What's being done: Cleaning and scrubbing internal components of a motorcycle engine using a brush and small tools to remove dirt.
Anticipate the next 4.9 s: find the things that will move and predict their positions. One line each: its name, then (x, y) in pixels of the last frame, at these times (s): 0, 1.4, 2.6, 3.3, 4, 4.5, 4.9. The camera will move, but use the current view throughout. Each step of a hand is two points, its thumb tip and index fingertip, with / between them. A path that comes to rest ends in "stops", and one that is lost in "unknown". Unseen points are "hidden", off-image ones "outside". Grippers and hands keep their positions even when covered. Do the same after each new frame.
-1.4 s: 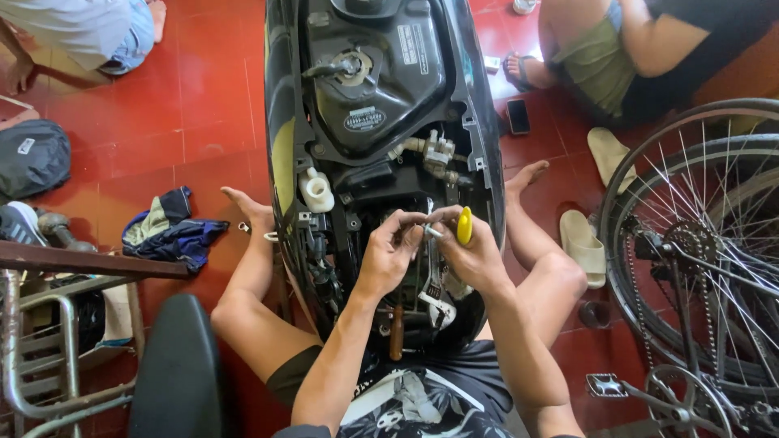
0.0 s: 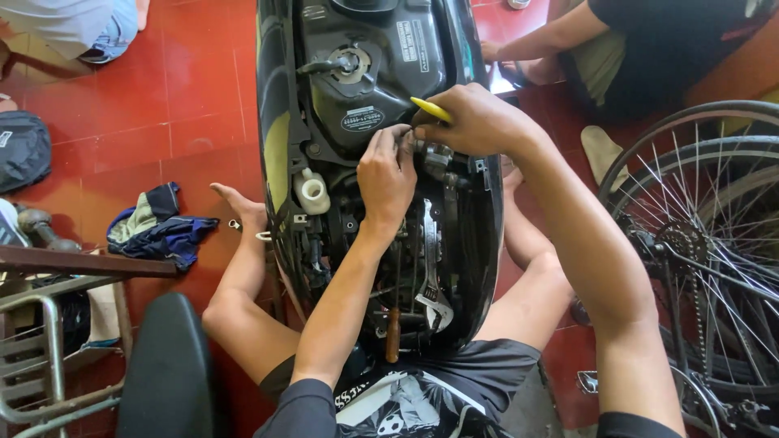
yellow-handled brush: (441, 114) (464, 139) (434, 121) (441, 131) (472, 191) (479, 212) (473, 192)
small silver bolt: hidden hidden hidden hidden (435, 188) (441, 204) (440, 185)
left hand: (407, 132)/(408, 130) (422, 139)/(416, 145) (410, 139)/(410, 135) (419, 150)/(413, 147) (422, 181)/(418, 187) (430, 197)/(416, 210) (428, 179)/(432, 185)
right hand: (422, 136)/(426, 136) (458, 158)/(468, 149) (420, 148)/(433, 144) (430, 162)/(432, 157) (434, 203)/(424, 181) (436, 214)/(430, 193) (434, 194)/(431, 178)

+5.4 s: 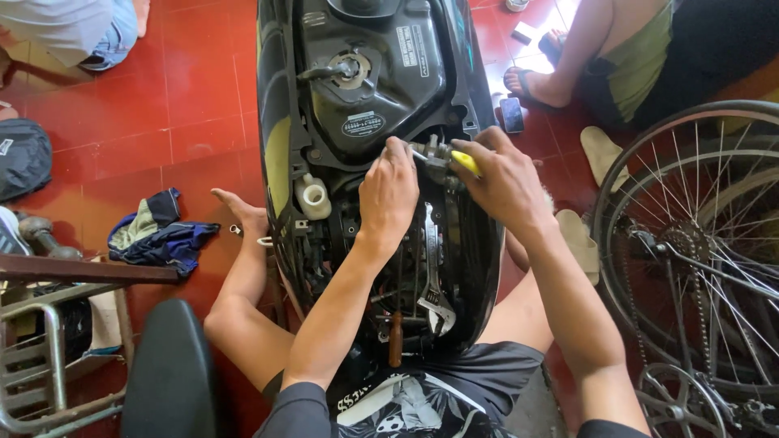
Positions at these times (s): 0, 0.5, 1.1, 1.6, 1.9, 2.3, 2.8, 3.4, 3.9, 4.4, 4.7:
yellow-handled brush: (470, 165) (456, 134) (445, 125) (479, 148) (472, 197) (468, 202) (464, 208) (465, 207) (471, 198) (473, 219) (495, 193)
left hand: (408, 152)/(406, 150) (421, 141)/(411, 140) (420, 152)/(421, 144) (424, 151)/(427, 142) (424, 151)/(426, 143) (424, 154)/(426, 148) (419, 152)/(433, 144) (415, 152)/(423, 149) (420, 160)/(428, 155) (450, 193)/(452, 182) (451, 189)/(447, 173)
right hand: (456, 170)/(453, 148) (439, 152)/(443, 145) (432, 153)/(445, 143) (455, 162)/(457, 150) (439, 187)/(459, 153) (443, 187)/(453, 177) (451, 192)/(448, 179) (447, 196)/(448, 174) (446, 184)/(459, 171) (445, 213)/(448, 196) (457, 197)/(462, 184)

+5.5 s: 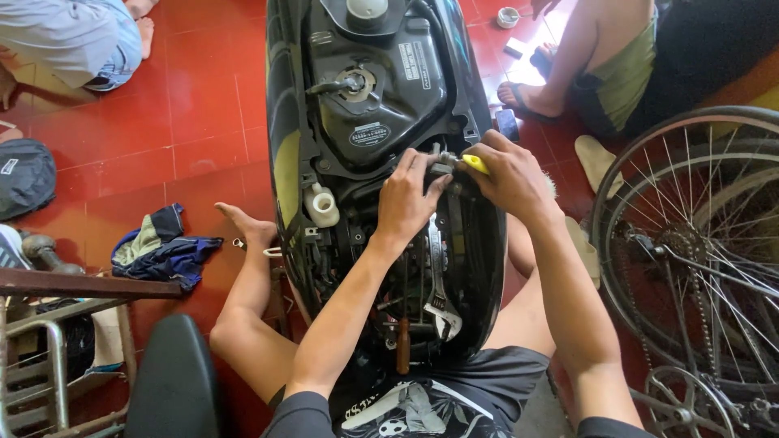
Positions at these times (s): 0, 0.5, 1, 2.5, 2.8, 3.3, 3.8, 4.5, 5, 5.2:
yellow-handled brush: (483, 168) (487, 172) (480, 168) (483, 187) (483, 185) (482, 187) (482, 183) (474, 167) stops
left hand: (449, 176)/(439, 159) (448, 176)/(437, 162) (449, 177)/(437, 163) (445, 179)/(434, 166) (447, 179)/(434, 165) (446, 178)/(435, 165) (447, 177)/(435, 165) (445, 178)/(435, 165) (432, 192)/(433, 156) (432, 183)/(433, 148)
right hand: (466, 166)/(464, 156) (469, 161)/(465, 151) (463, 168)/(460, 158) (462, 184)/(458, 150) (464, 180)/(459, 150) (465, 182)/(456, 151) (462, 179)/(456, 156) (459, 170)/(458, 156) stops

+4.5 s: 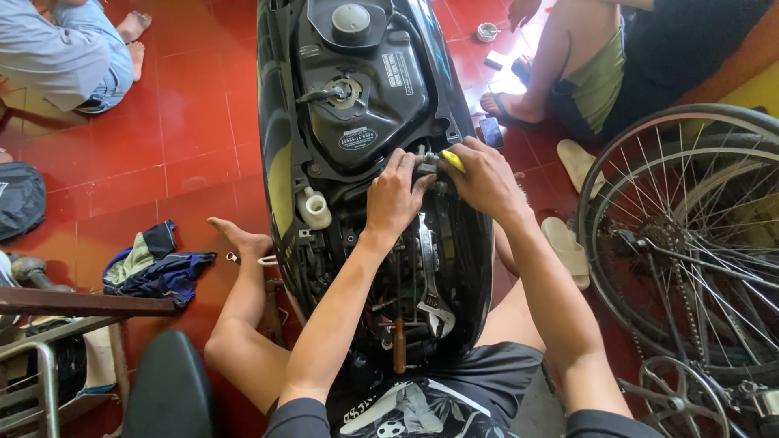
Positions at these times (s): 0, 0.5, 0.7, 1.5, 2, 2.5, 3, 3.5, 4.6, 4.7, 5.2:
yellow-handled brush: (459, 164) (462, 161) (462, 165) (463, 160) (460, 160) (459, 157) (457, 158) (458, 164) (452, 250) (444, 254) (391, 268)
left hand: (432, 176)/(422, 164) (421, 191)/(420, 155) (420, 182)/(420, 148) (424, 179)/(427, 150) (425, 182)/(430, 149) (425, 182)/(429, 146) (423, 186)/(427, 148) (424, 190)/(420, 150) (390, 249)/(390, 239) (399, 281)/(391, 267) (381, 283)/(384, 269)
right hand: (445, 168)/(444, 155) (444, 162)/(442, 152) (444, 166)/(441, 152) (444, 165)/(442, 154) (443, 164)/(444, 153) (442, 162)/(445, 154) (442, 164)/(444, 156) (443, 166)/(443, 151) (453, 224)/(436, 226) (451, 244)/(440, 240) (396, 289)/(390, 272)

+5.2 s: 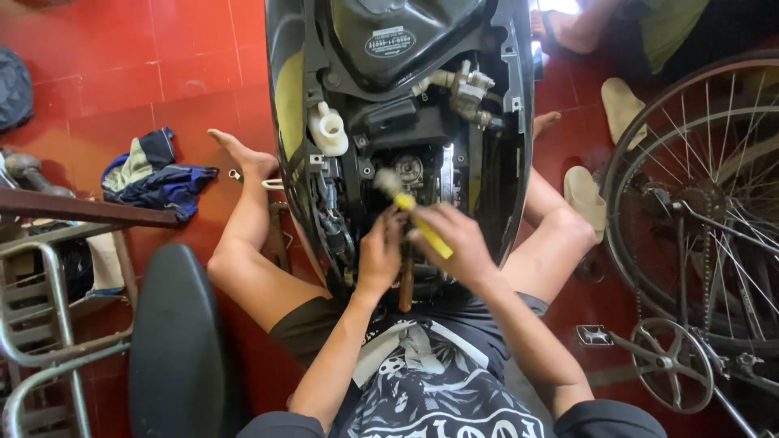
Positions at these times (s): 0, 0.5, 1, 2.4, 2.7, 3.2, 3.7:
yellow-handled brush: (411, 212) (389, 225) (370, 256) (401, 246) (406, 239) (390, 232) (390, 230)
T-handle socket wrench: hidden hidden hidden (501, 220) (502, 224) (485, 229) (474, 232)
left hand: (397, 226)/(400, 211) (407, 237)/(395, 238) (381, 258)/(373, 250) (407, 260)/(404, 255) (408, 249)/(405, 241) (396, 251)/(381, 220) (403, 259)/(394, 229)
right hand: (414, 235)/(410, 216) (427, 217)/(435, 214) (413, 202)/(420, 191) (484, 236)/(485, 231) (499, 224)/(504, 218) (484, 226)/(488, 221) (473, 229)/(475, 223)

